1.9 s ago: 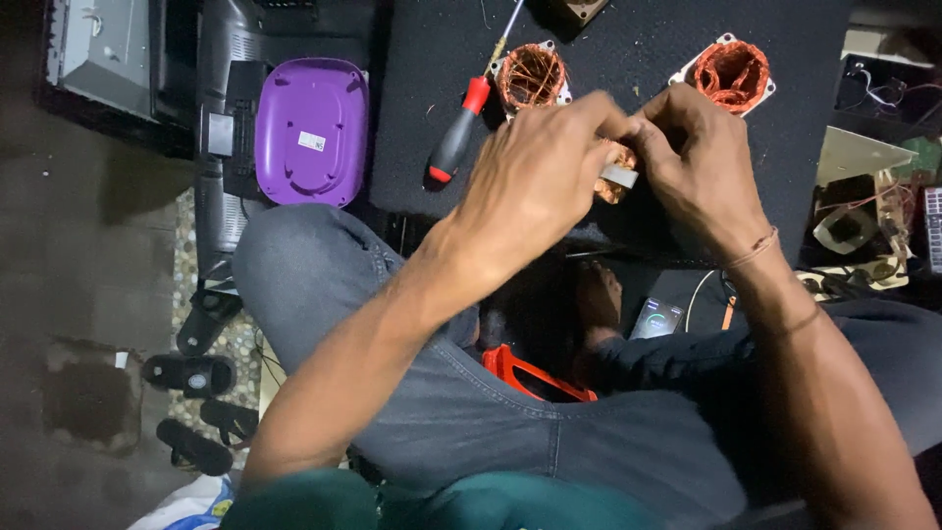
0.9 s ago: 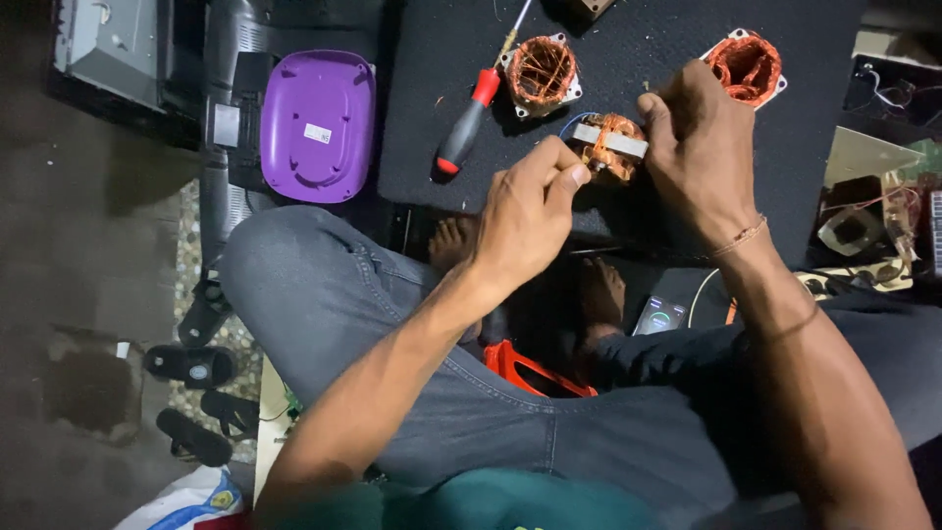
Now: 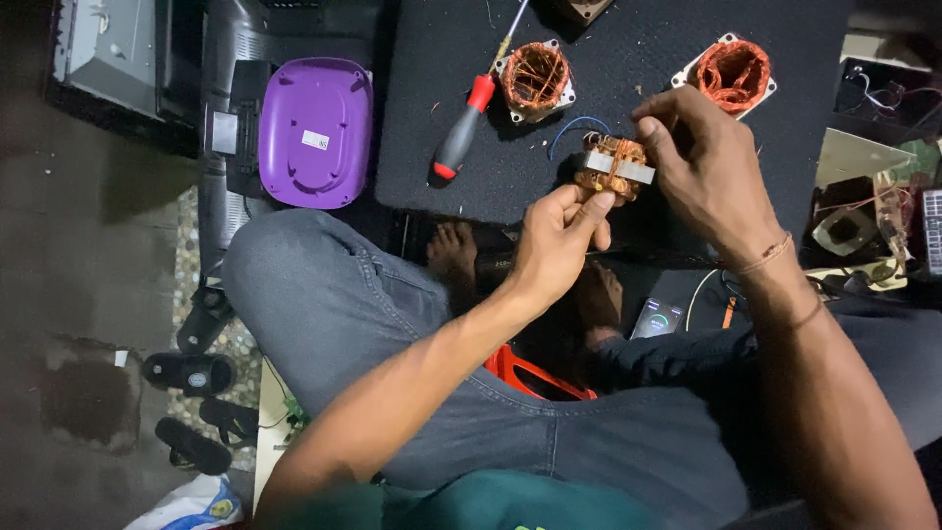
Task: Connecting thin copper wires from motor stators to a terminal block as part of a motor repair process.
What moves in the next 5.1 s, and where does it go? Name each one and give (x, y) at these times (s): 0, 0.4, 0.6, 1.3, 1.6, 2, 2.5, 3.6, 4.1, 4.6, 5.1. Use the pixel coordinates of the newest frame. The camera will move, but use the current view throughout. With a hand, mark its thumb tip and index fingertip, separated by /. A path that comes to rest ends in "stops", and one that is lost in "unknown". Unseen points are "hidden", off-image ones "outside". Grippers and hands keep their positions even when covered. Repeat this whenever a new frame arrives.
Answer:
small copper-wound motor stator with blue lead: (617, 168) (610, 165) (611, 165) (613, 163) (609, 166) (613, 163) (605, 164) (602, 163) (603, 167) stops
left hand: (608, 196)/(617, 210) (613, 196)/(609, 224) (612, 197)/(611, 221) (620, 202)/(626, 226) (618, 204)/(625, 229) (608, 201)/(612, 231) (594, 191)/(603, 216) (589, 191)/(607, 182) (586, 183)/(587, 176) (568, 184)/(582, 192) (560, 190)/(580, 194)
right hand: (643, 119)/(638, 121) (629, 165)/(621, 129) (637, 162)/(634, 131) (638, 142)/(647, 146) (620, 145)/(636, 147) (640, 131)/(644, 141) (635, 137)/(639, 141) (630, 132)/(623, 144) (619, 163)/(604, 150) (622, 168)/(607, 163) (618, 164)/(616, 165)

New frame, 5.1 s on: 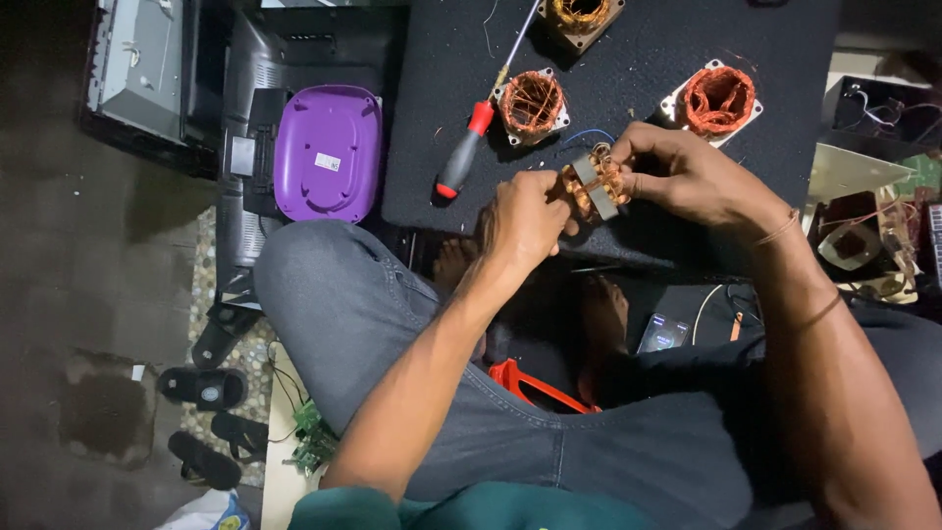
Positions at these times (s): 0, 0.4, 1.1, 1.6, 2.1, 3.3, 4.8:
small copper-wound motor stator with blue lead: (593, 185) (591, 185) (603, 173) (610, 172) (626, 151) (600, 189) (611, 184)
left hand: (558, 205)/(577, 209) (567, 192)/(566, 188) (572, 188)/(601, 136) (614, 137)/(626, 125) (615, 127)/(621, 130) (618, 122)/(623, 121) (596, 99)/(607, 98)
right hand: (612, 179)/(611, 181) (604, 181)/(608, 175) (639, 140)/(650, 137) (638, 131)/(644, 118) (670, 66)/(681, 78) (635, 89)/(636, 79) (629, 171)/(633, 159)

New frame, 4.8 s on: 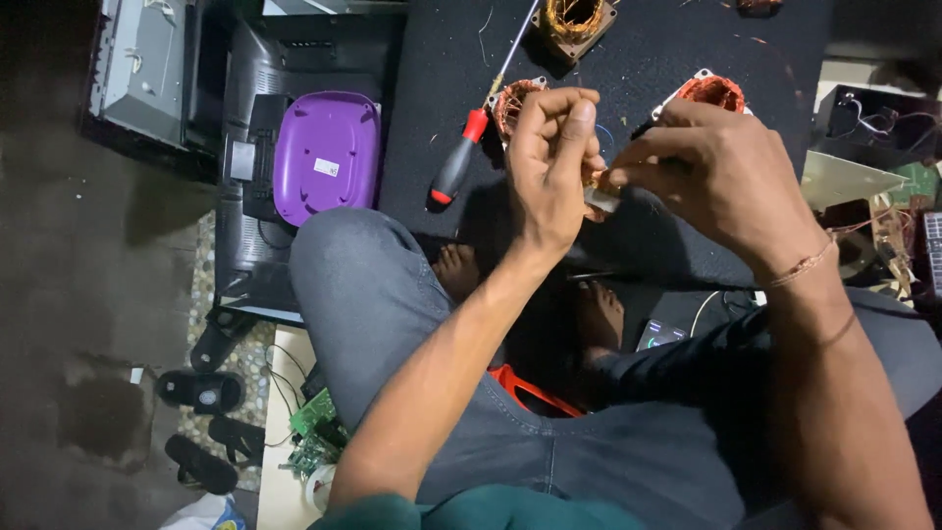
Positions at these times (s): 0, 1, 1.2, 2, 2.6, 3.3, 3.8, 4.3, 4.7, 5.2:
small copper-wound motor stator with blue lead: (599, 193) (588, 180) (585, 177) (580, 165) (588, 182) (593, 188) (599, 186) (593, 182) (597, 181) (590, 188)
left hand: (582, 110)/(594, 108) (571, 131)/(581, 124) (560, 135)/(570, 130) (602, 173)/(607, 170) (588, 193)/(599, 140) (590, 162)/(590, 151) (594, 155)/(587, 161) (579, 174)/(596, 150) (584, 165)/(595, 148) (581, 164)/(587, 156)
right hand: (618, 179)/(622, 167) (599, 135)/(603, 143) (596, 136)/(598, 145) (594, 142)/(598, 149) (594, 145)/(600, 149) (590, 142)/(602, 155) (588, 139)/(593, 148) (574, 126)/(619, 104) (641, 102)/(677, 113) (588, 171)/(594, 158)

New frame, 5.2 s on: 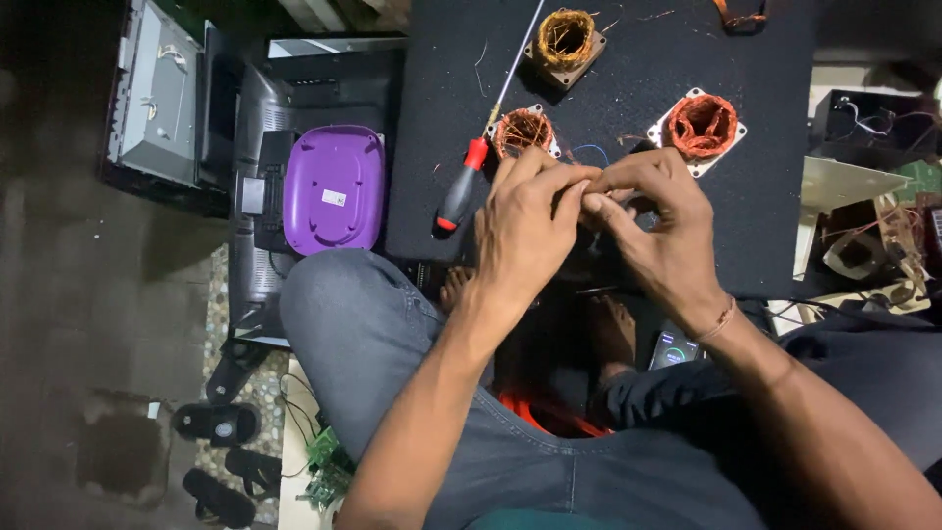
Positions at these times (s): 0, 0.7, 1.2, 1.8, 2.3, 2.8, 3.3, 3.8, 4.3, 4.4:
left hand: (581, 188)/(587, 179) (593, 168)/(595, 157) (578, 179)/(584, 175) (568, 182)/(572, 160) (574, 237)/(571, 254) (581, 235)/(591, 234) (583, 231)/(588, 210) (582, 228)/(580, 226) (566, 226)/(558, 241) (560, 240)/(562, 246)
right hand: (589, 194)/(593, 182) (615, 177)/(619, 173) (602, 171)/(605, 168) (626, 175)/(637, 179) (622, 202)/(610, 173) (639, 186)/(610, 155) (637, 203)/(597, 191) (616, 206)/(602, 179) (588, 226)/(597, 190) (587, 224)/(595, 191)

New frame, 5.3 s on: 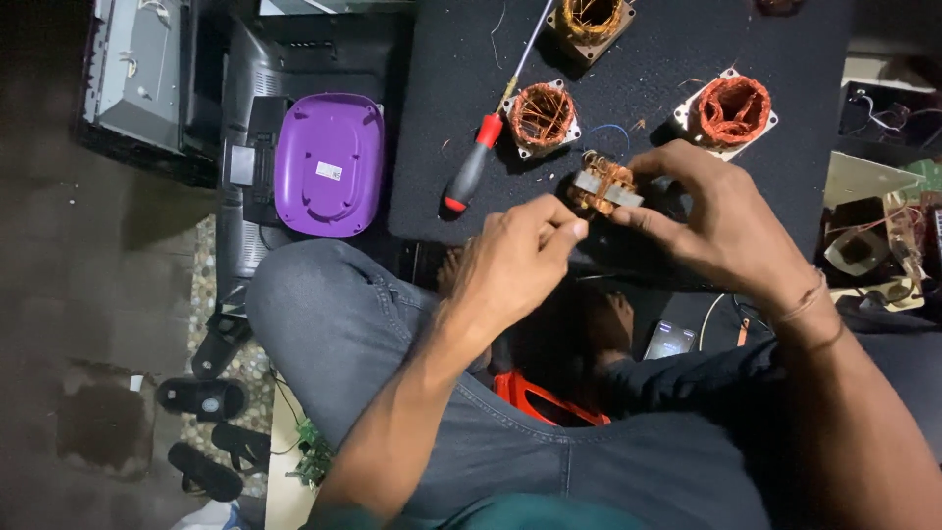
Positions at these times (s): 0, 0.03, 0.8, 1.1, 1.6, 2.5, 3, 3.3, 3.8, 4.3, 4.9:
small copper-wound motor stator with blue lead: (605, 187) (602, 186) (585, 176) (585, 174) (593, 188) (619, 177) (610, 180) (621, 175) (584, 177) (608, 183) (604, 187)
left hand: (578, 226)/(567, 243) (574, 226)/(565, 240) (575, 180)/(562, 188) (543, 176)/(530, 180) (550, 202)/(539, 210) (590, 163)/(576, 170) (594, 162)/(583, 169) (620, 157)/(602, 165) (562, 133)/(563, 129) (593, 156)/(594, 160) (587, 156)/(588, 170)
right hand: (616, 218)/(628, 176) (618, 220)/(627, 176) (594, 227)/(597, 146) (578, 212)/(592, 142) (608, 211)/(588, 151) (655, 197)/(611, 140) (620, 213)/(598, 146) (605, 192)/(616, 162) (597, 174)/(600, 165) (610, 144)/(614, 141) (605, 141)/(608, 136)

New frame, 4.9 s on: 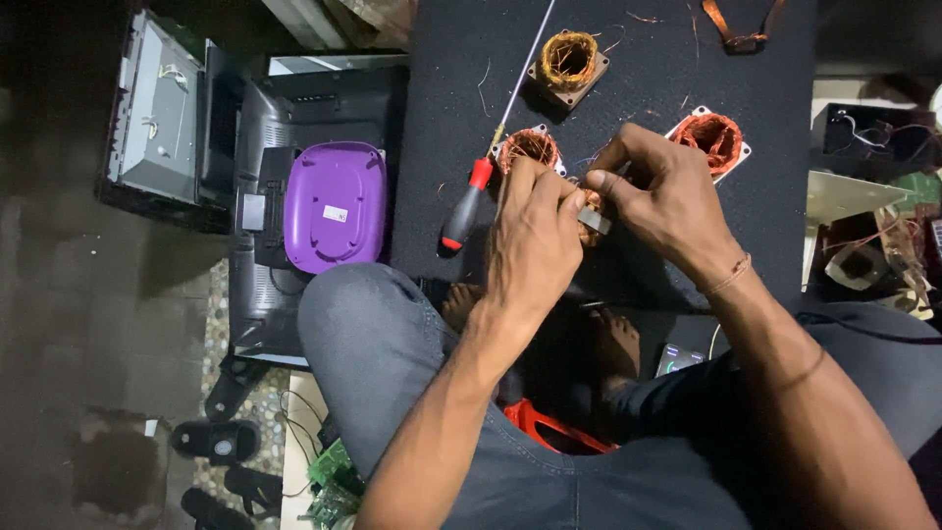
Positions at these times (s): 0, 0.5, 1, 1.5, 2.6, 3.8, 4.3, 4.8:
left hand: (572, 191)/(575, 204) (584, 193)/(580, 208) (566, 188)/(576, 179) (590, 178)/(590, 177) (588, 198)/(589, 208) (561, 210)/(547, 207) (571, 245)/(569, 235) (568, 238)/(577, 221)
right hand: (590, 175)/(592, 171) (578, 175)/(583, 174) (615, 162)/(617, 165) (596, 193)/(605, 189) (652, 135)/(641, 174) (619, 195)/(611, 181) (612, 212)/(588, 199) (609, 225)/(583, 201)

